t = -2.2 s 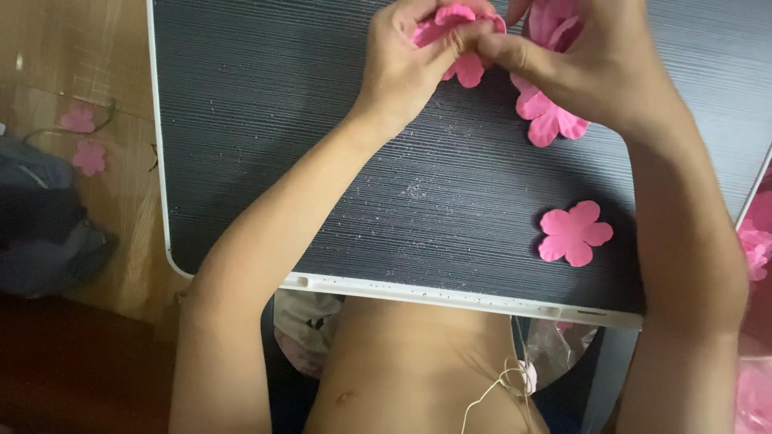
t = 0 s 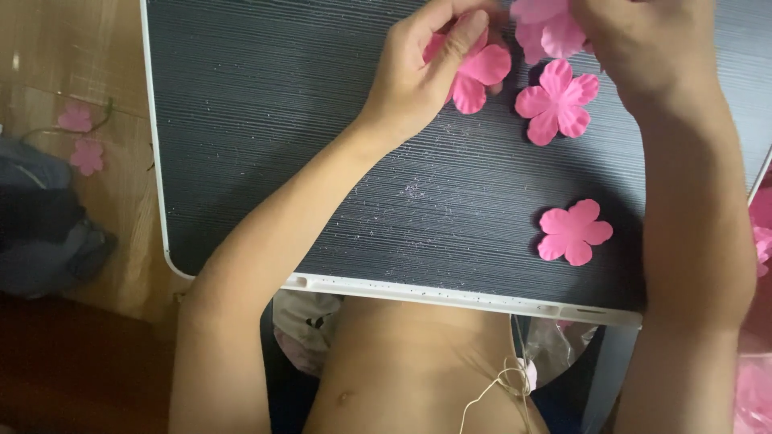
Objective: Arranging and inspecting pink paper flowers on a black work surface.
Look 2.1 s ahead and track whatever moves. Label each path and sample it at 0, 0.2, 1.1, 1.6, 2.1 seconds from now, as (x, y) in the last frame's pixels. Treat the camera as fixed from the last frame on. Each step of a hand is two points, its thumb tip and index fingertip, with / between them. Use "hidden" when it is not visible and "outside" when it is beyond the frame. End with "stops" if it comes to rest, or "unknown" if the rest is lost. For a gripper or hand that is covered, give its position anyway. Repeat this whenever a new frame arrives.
stack of pink paper flowers: (468, 66) (465, 68) (466, 83) (458, 70) (460, 48)
bunch of loose pink paper flowers: hidden (557, 31) (550, 22) (547, 17) (526, 63)
left hand: (479, 21)/(501, 17) (478, 19)/(498, 8) (490, 30)/(459, 70) (473, 13)/(474, 33) (474, 13)/(484, 13)

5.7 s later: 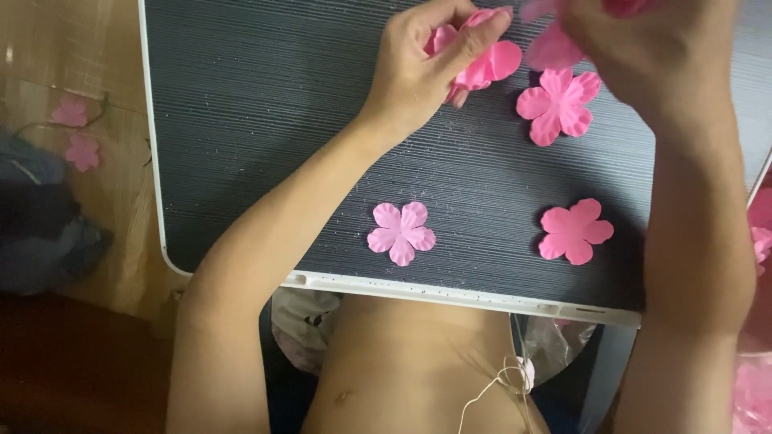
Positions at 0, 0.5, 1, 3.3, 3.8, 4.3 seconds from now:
stack of pink paper flowers: (478, 54) (483, 50) (473, 43) (479, 28) (488, 50) (487, 31)
bunch of loose pink paper flowers: hidden hidden (590, 35) (586, 30) (571, 74) (572, 44)
left hand: (501, 22)/(482, 55) (500, 32)/(492, 43) (491, 11)/(456, 34) outside/(454, 20) (498, 20)/(486, 30) outside/(465, 33)

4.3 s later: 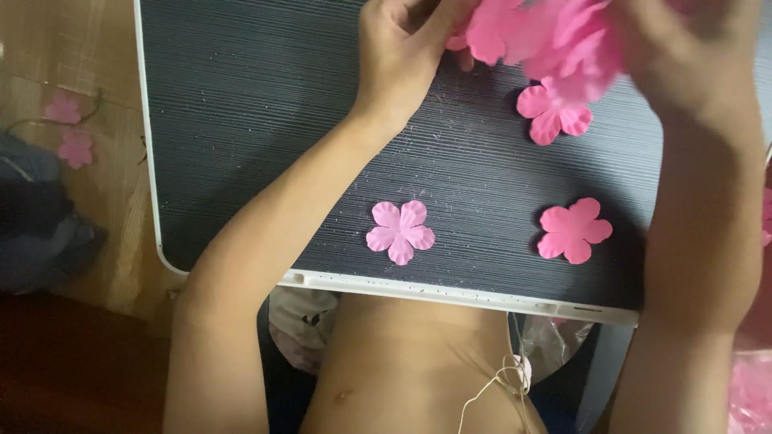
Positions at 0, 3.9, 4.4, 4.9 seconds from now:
bunch of loose pink paper flowers: (572, 43) (628, 56) (541, 72) (533, 69)
left hand: outside/(468, 30) (486, 9)/(461, 36) (481, 6)/(475, 36) (492, 16)/(485, 40)
right hand: outside (598, 45)/(636, 38) outside/(525, 33) outside/(566, 42)

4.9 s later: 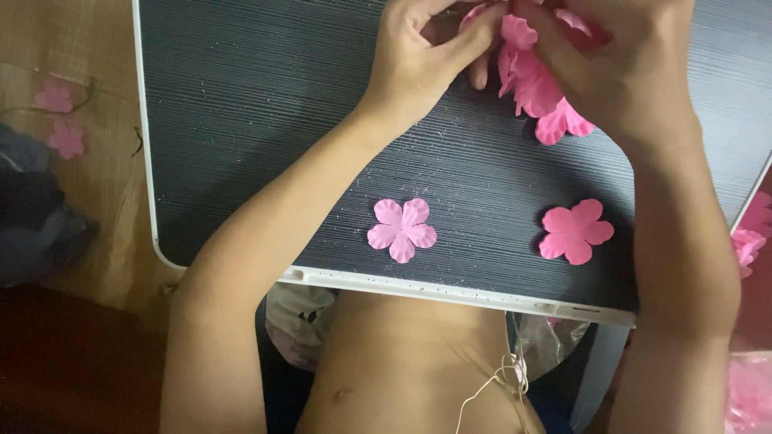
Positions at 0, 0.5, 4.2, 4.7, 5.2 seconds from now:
stack of pink paper flowers: (497, 22) (490, 4) hidden hidden hidden
bunch of loose pink paper flowers: (540, 66) (576, 36) hidden hidden hidden
light pink paper flower: (402, 229) (402, 229) (761, 261) hidden hidden
stack of deep pink paper flowers: (575, 231) (575, 231) (575, 231) (584, 227) (543, 189)
left hand: (503, 10)/(495, 34) outside/(494, 1) (672, 231)/(702, 244) (601, 219)/(603, 234) (567, 204)/(599, 184)
right hand: outside/(574, 39) outside/(677, 27) (711, 263)/(699, 241) (759, 249)/(741, 261) outside

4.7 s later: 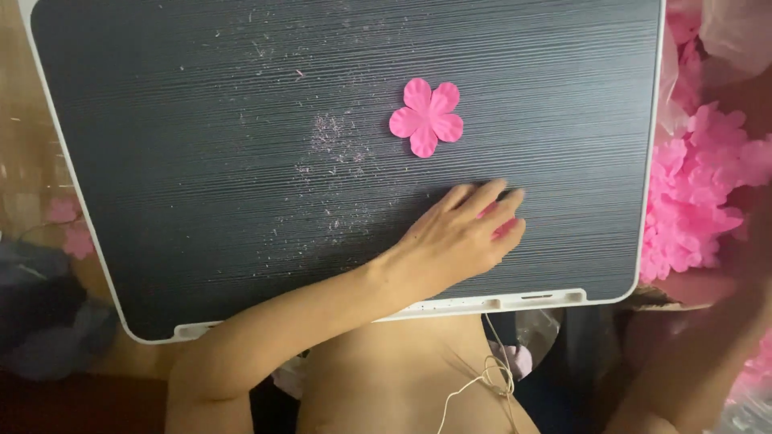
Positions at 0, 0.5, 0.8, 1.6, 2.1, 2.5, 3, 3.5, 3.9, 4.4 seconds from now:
stack of deep pink paper flowers: (498, 222) (427, 203) (372, 189) (349, 132) (349, 113) (351, 139) (364, 138) (358, 147) (365, 141) (377, 150)
bunch of loose pink paper flowers: hidden hidden hidden hidden hidden hidden hidden (468, 122) (465, 119) (457, 140)
left hand: (500, 213)/(505, 228) (456, 210)/(463, 189) (395, 168)/(391, 135) (345, 118)/(362, 110) (362, 125)/(368, 101) (384, 143)/(387, 131) (376, 139)/(398, 121) (382, 143)/(386, 145) (382, 146)/(391, 119) (381, 145)/(398, 115)
right hand: (699, 197)/(685, 213) (736, 179)/(732, 176) (448, 199)/(448, 149) (389, 125)/(405, 128) (366, 122)/(380, 100) (369, 157)/(357, 113) (398, 119)/(394, 141) (452, 116)/(457, 110) (428, 114)/(434, 115) (410, 135)/(430, 145)

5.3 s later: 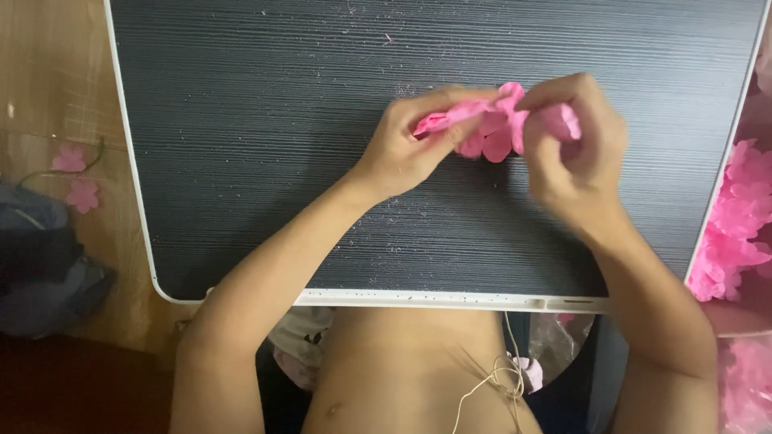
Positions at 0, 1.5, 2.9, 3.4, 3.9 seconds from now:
bunch of loose pink paper flowers: (555, 122) (571, 110) (574, 116) (570, 116) (514, 176)
left hand: (481, 123)/(501, 105) (478, 118)/(492, 128) (483, 133)/(495, 135) (480, 126)/(489, 141) (486, 142)/(503, 129)
right hand: (542, 118)/(523, 115) (560, 110)/(542, 97) (566, 93)/(585, 94) (563, 82)/(570, 105) (480, 150)/(495, 119)

